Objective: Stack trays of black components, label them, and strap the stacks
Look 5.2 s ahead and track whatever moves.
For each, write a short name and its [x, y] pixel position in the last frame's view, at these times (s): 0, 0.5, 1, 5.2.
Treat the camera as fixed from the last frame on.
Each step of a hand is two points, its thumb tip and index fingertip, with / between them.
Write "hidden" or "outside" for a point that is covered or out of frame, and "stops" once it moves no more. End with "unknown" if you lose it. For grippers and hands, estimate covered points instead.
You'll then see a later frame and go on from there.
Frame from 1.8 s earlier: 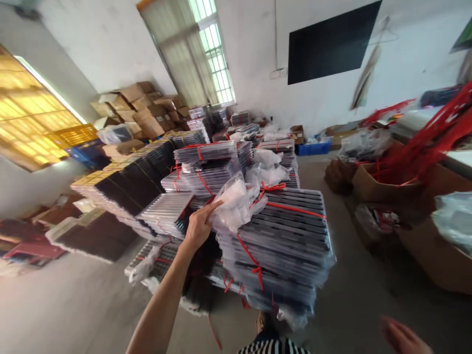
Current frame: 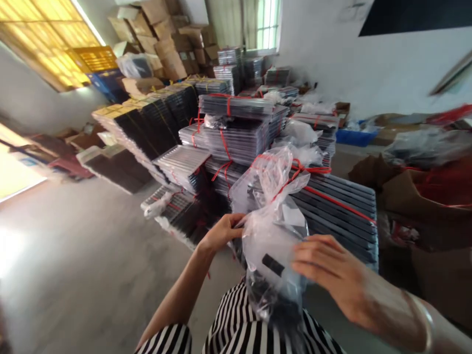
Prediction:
clear plastic bag of white and black pieces: [274, 251] [285, 250] [277, 251] outside
left hand: [252, 234]/[252, 229] [255, 245]/[252, 244] [269, 258]/[280, 243] outside
right hand: [317, 270]/[290, 266] [320, 261]/[308, 240] [295, 287]/[302, 250] unknown

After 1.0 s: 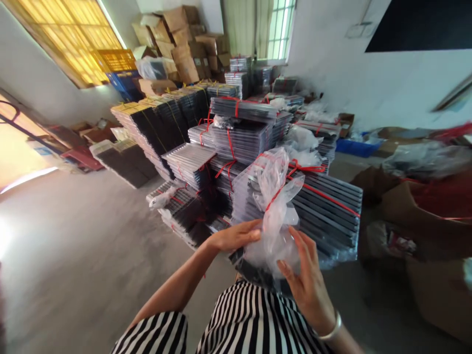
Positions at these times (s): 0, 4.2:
clear plastic bag of white and black pieces: [271, 241] outside
left hand: [263, 235]/[274, 229] outside

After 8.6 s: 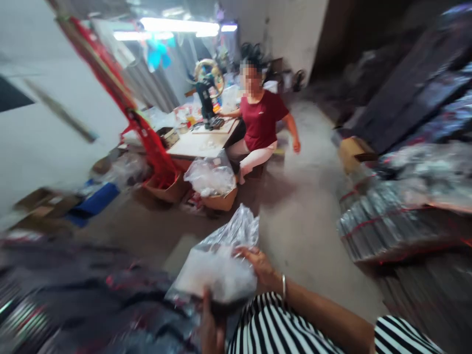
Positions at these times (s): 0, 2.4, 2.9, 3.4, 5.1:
clear plastic bag of white and black pieces: [218, 270] hidden hidden [161, 248] hidden

